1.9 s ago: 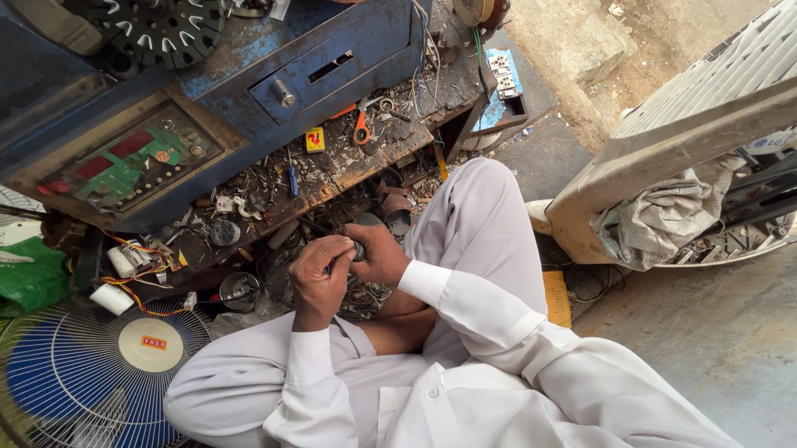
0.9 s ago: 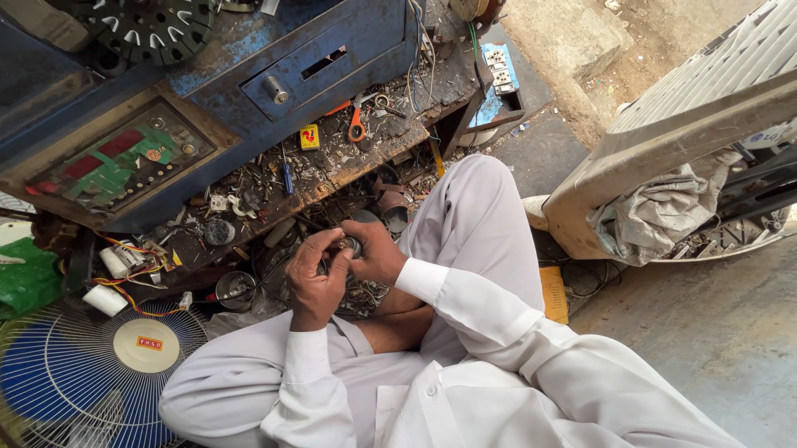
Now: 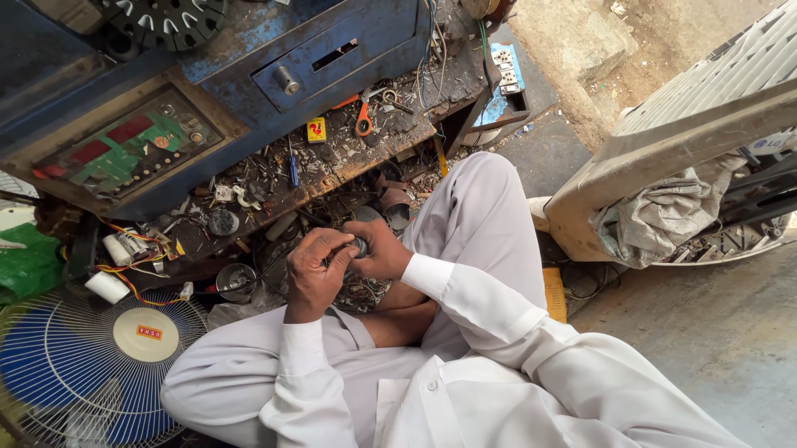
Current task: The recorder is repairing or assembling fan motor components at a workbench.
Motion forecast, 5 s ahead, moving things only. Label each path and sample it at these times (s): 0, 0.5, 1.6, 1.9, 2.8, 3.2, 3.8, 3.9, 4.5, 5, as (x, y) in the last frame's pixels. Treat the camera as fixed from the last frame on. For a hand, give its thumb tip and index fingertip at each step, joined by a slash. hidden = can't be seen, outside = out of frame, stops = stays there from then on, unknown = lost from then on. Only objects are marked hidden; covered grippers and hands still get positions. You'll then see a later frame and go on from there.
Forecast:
grey metal tube: (357, 246) (356, 246) (361, 234) (361, 234) (361, 238) (368, 229) (383, 222) (380, 220) stops
short solid metal cylinder: (223, 221) (223, 221) (223, 221) (223, 221) (223, 221) (223, 221) (213, 220) (211, 220) (351, 202) (338, 207)
small brass bushing: hidden hidden (326, 241) (320, 240) (351, 230) (364, 225) (381, 216) (378, 216) stops
left hand: (355, 248)/(348, 237) (351, 244)/(344, 238) (317, 235)/(319, 226) (317, 235)/(311, 227) (344, 237)/(331, 228) (316, 238)/(304, 216) unknown
right hand: (346, 260)/(352, 248) (345, 256)/(348, 242) (338, 247)/(333, 235) (337, 249)/(336, 238) (345, 247)/(348, 234) (343, 235)/(351, 226) (347, 221)/(361, 215) (345, 221)/(358, 216) (347, 231)/(360, 211) (345, 221)/(363, 209)

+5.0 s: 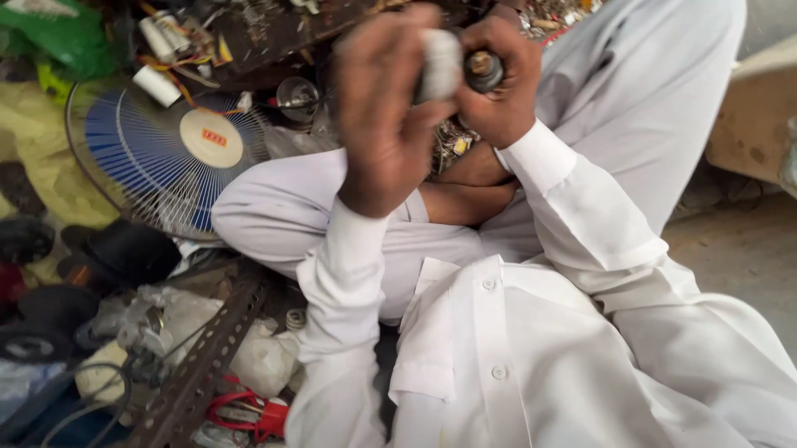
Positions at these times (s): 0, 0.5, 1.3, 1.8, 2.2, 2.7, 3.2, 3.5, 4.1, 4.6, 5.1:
grey metal tube: (483, 72) (490, 80) (475, 80) (469, 79) (473, 92) (462, 87) (476, 81) (480, 82) stops
short solid metal cylinder: (433, 66) (462, 58) (431, 81) hidden hidden hidden hidden (209, 104) (219, 77) (192, 87) (150, 102)
small brass bushing: (481, 62) (476, 65) (469, 70) (462, 72) (459, 75) (455, 78) (469, 68) (475, 70) (481, 78) stops
left hand: (459, 110)/(436, 29) (466, 98)/(446, 24) (362, 107)/(375, 56) (447, 72)/(437, 24) (454, 67)/(443, 20) (445, 69)/(434, 26) (324, 61)/(317, 30) (248, 79)/(232, 67) (288, 41)/(266, 22) (318, 38)/(304, 35) (284, 62)/(245, 41)
right hand: (434, 70)/(465, 55) (440, 69)/(464, 58) (429, 63)/(456, 65) (432, 78)/(453, 57) (423, 92)/(452, 69) (423, 82)/(440, 65) (430, 73)/(453, 70) stops

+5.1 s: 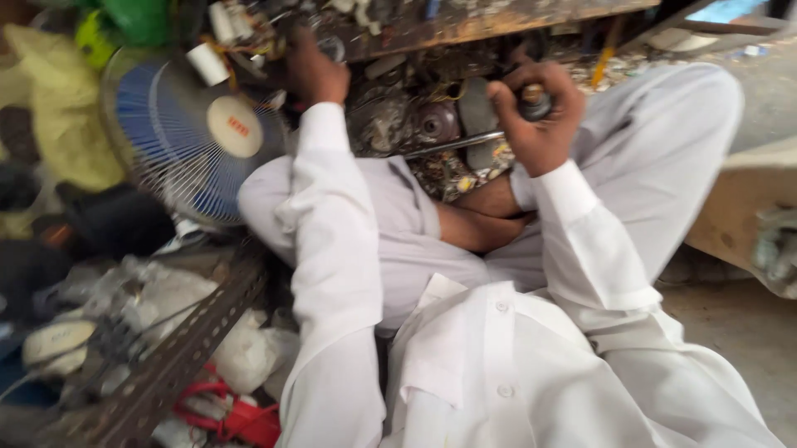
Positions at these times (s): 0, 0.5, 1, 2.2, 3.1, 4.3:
grey metal tube: (534, 103) (531, 89) (521, 103) (535, 90) (486, 115) (513, 94)
small brass bushing: (533, 93) (524, 78) (514, 93) (536, 80) hidden (536, 54)
left hand: (338, 60)/(309, 32) (374, 23)/outside (397, 19)/outside outside (477, 107)/(473, 98) (495, 122)/(492, 86)
right hand: (493, 83)/(515, 88) (497, 78)/(514, 78) (488, 93)/(505, 91) (496, 71)/(517, 73) (467, 117)/(475, 97) (512, 95)/(514, 41)

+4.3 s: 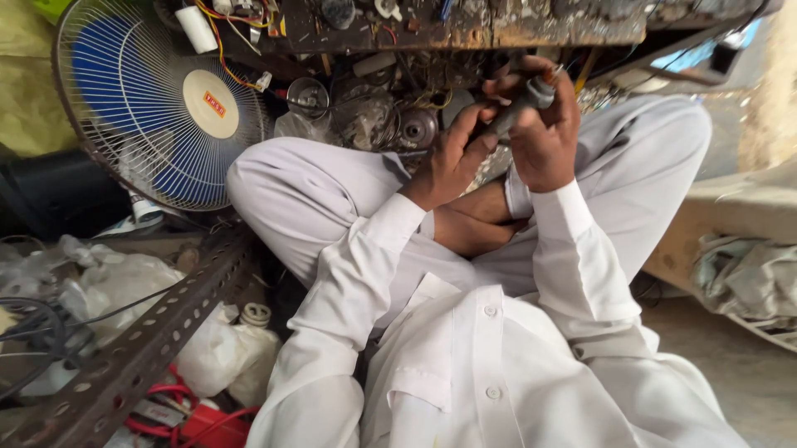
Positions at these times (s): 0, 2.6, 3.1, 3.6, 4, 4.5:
grey metal tube: (517, 112) (492, 95) (516, 120) (522, 102) (522, 84) (559, 120)
left hand: (491, 139)/(491, 105) (477, 134)/(466, 86) unknown
right hand: (528, 111)/(529, 62) (478, 96)/(470, 99) (524, 93)/(521, 92) (542, 80)/(537, 64) (543, 92)/(539, 61) (575, 126)/(545, 96)

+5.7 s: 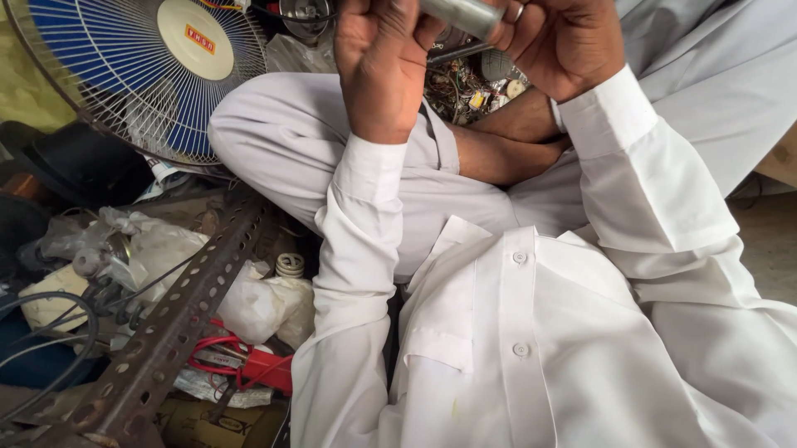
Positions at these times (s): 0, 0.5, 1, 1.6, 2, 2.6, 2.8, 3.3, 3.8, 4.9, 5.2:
grey metal tube: (458, 12) (414, 37) (473, 29) (430, 13) outside outside outside (396, 5) outside outside outside
left hand: outside (367, 15)/(377, 9) (461, 8)/outside (433, 24)/outside (447, 22)/outside outside/(432, 7) outside outside outside outside outside

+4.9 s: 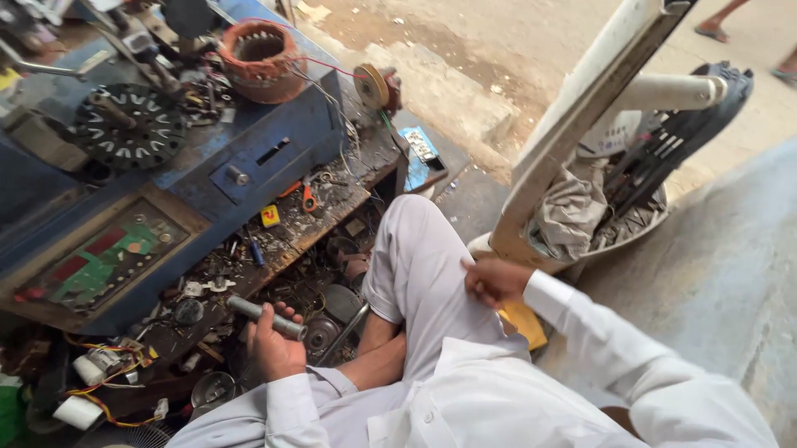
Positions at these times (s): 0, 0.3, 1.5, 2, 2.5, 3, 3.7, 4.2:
grey metal tube: (265, 319) (269, 314) (275, 304) (285, 313) (268, 312) (275, 307) (280, 305) (301, 245)
left hand: (266, 306)/(267, 307) (267, 302)/(269, 302) (274, 298)/(276, 295) (287, 302)/(285, 305) (276, 302)/(276, 306) (279, 297)/(278, 299) (286, 298)/(281, 296) (312, 258)/(286, 241)
right hand: (465, 270)/(476, 293) (459, 277)/(473, 312) (457, 271)/(472, 305) (420, 267)/(414, 270) (256, 74)/(241, 56) (361, 96)/(358, 97) (371, 58)/(364, 59) unknown

